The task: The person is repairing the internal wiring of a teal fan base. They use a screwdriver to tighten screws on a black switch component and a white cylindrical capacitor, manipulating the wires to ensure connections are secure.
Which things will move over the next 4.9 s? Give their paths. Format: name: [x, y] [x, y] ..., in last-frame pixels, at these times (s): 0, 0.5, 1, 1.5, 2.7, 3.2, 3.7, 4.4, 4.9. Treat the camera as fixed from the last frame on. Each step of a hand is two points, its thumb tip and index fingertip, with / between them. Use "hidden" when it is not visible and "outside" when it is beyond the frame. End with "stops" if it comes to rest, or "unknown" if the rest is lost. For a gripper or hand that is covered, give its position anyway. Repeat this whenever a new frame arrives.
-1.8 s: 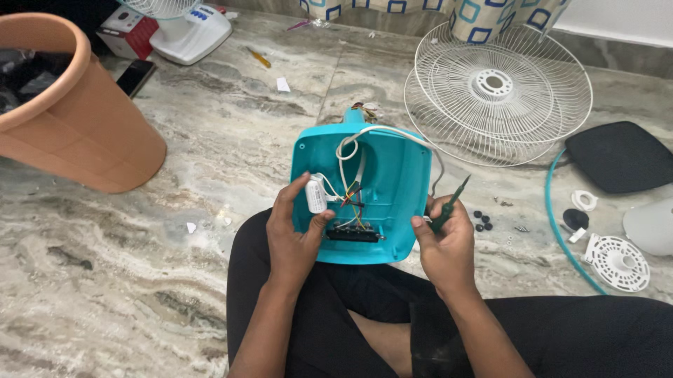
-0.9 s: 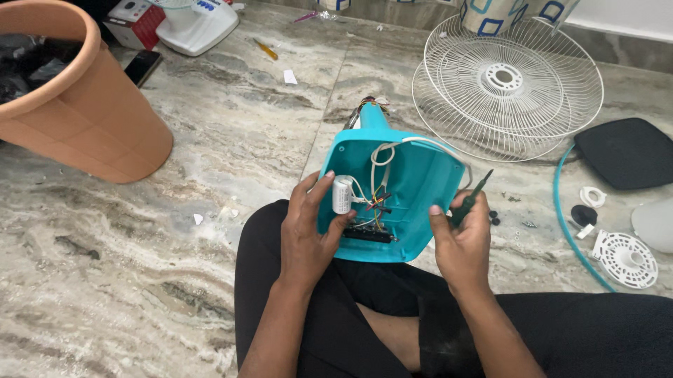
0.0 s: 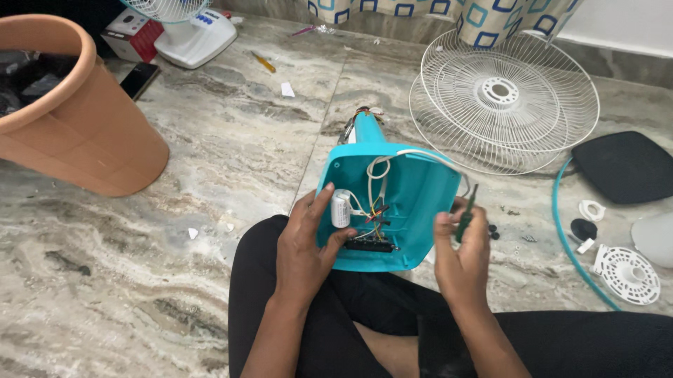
teal fan base: [385, 204] [393, 197] [389, 192] [388, 192] [402, 195] stops
green screwdriver: [466, 215] [401, 251] [401, 269] [406, 262] [412, 257] [410, 259] [410, 263] [402, 259] [404, 259]
white cylindrical capacitor: [341, 209] [349, 207] [343, 203] [344, 203] [364, 214] [362, 212] [362, 211] [360, 211] [365, 213]
left hand: [355, 232]/[328, 182] [352, 224]/[342, 184] [361, 219]/[340, 177] [365, 224]/[347, 177] [383, 231]/[367, 190] [379, 223]/[364, 187] [374, 219]/[361, 188] [373, 216]/[359, 187] [384, 217]/[365, 190]
right hand: [441, 215]/[449, 218] [400, 262]/[401, 237] [384, 267]/[399, 257] [388, 264]/[404, 249] [404, 250]/[416, 251] [400, 262]/[409, 245] [402, 261]/[413, 246] [396, 258]/[408, 245] [397, 257]/[407, 243]

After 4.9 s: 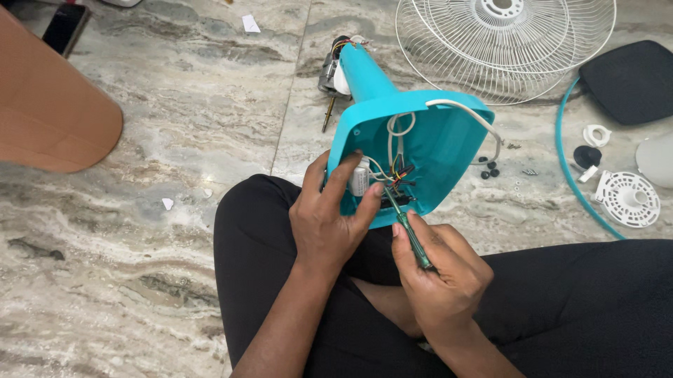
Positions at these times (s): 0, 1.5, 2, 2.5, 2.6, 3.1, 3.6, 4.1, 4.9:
green screwdriver: [407, 229] [424, 212] [432, 206] [432, 219] [429, 224] [417, 224] [415, 224] stops
white cylindrical capacitor: [360, 180] [351, 179] [350, 179] [343, 169] [349, 173] stops
left hand: [382, 183]/[358, 153] [372, 167]/[344, 168] [369, 166]/[344, 163] [377, 174]/[369, 166] [380, 183]/[370, 169] [376, 184]/[372, 175] [377, 184]/[376, 174] [378, 184]/[377, 174] [383, 186]/[378, 176]
right hand: [398, 227]/[410, 211] [422, 213]/[428, 199] [422, 198]/[427, 185] [421, 214]/[430, 206] [414, 218]/[427, 207] [404, 222]/[417, 206] [403, 224]/[418, 208] [401, 223]/[418, 209] [397, 225]/[412, 211]

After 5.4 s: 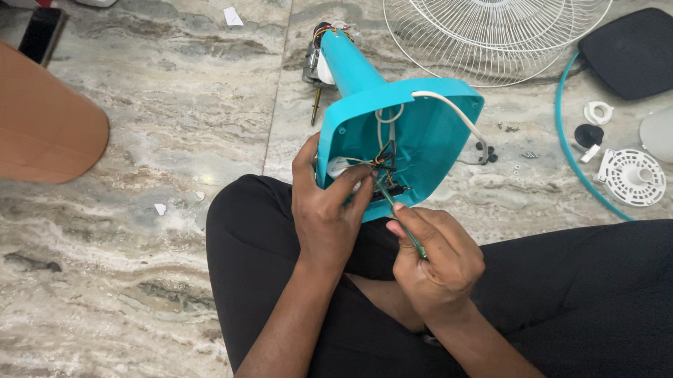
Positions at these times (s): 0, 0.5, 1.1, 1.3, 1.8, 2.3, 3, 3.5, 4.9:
teal fan base: [394, 141] [393, 141] [392, 138] [391, 139] [392, 139] [391, 137] [394, 140] [393, 141] [378, 129]
green screwdriver: [401, 218] [397, 215] [400, 211] [400, 209] [405, 210] [399, 209] [403, 211] [397, 208] [414, 178]
left hand: [374, 179]/[367, 171] [371, 179]/[365, 169] [372, 178]/[364, 166] [372, 178]/[364, 166] [370, 179]/[364, 168] [373, 179]/[365, 167] [372, 180]/[364, 166] [373, 180]/[364, 166] [371, 171]/[358, 157]
right hand: [386, 220]/[397, 204] [382, 215]/[400, 207] [390, 221]/[408, 207] [394, 214]/[403, 210] [402, 211]/[408, 201] [398, 213]/[394, 200] [391, 215]/[409, 205] [386, 217]/[394, 206] [411, 181]/[407, 180]

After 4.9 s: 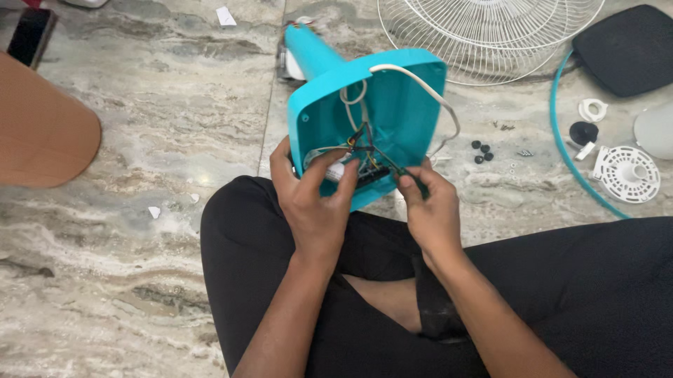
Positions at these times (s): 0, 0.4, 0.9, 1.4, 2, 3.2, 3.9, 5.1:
teal fan base: [364, 124] [348, 114] [351, 116] [351, 116] [351, 118] [346, 115] stops
green screwdriver: [403, 172] [400, 185] [386, 191] [384, 190] [381, 195] [380, 188] [374, 187] [373, 184]
left hand: [357, 165]/[343, 152] [350, 158]/[338, 146] [351, 161]/[341, 147] [348, 162]/[340, 147] [348, 163]/[340, 149] [346, 156]/[339, 141] stops
right hand: [399, 176]/[395, 175] [396, 188]/[400, 170] [386, 197]/[388, 182] [385, 197]/[388, 181] [377, 198]/[383, 179] [372, 189]/[380, 182] [364, 194]/[379, 180] [364, 190]/[374, 173]

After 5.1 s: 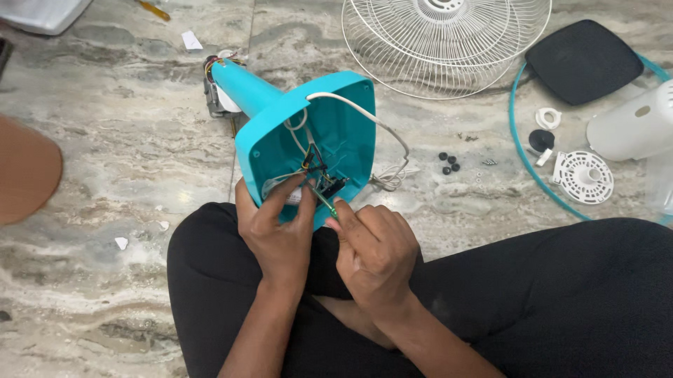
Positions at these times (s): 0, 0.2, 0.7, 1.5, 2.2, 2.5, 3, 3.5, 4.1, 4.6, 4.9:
right hand: [327, 221]/[335, 204] [329, 219]/[327, 204] [328, 223]/[324, 206] [326, 225]/[338, 210] [336, 221]/[334, 209] [332, 225]/[342, 206] [317, 240]/[337, 213] [327, 228]/[345, 219] [320, 233]/[334, 213] [328, 227]/[329, 218] [326, 230]/[331, 209]

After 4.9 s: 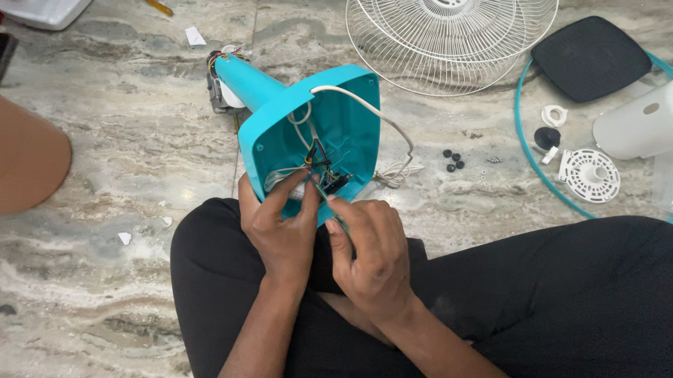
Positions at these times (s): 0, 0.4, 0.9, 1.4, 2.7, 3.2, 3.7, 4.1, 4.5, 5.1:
right hand: [329, 221]/[333, 201] [333, 217]/[339, 200] [326, 220]/[336, 208] [331, 223]/[336, 216] [338, 224]/[343, 217] [346, 222]/[345, 217] [334, 225]/[348, 211] [328, 229]/[345, 211] [338, 220]/[342, 210] [336, 224]/[349, 215]

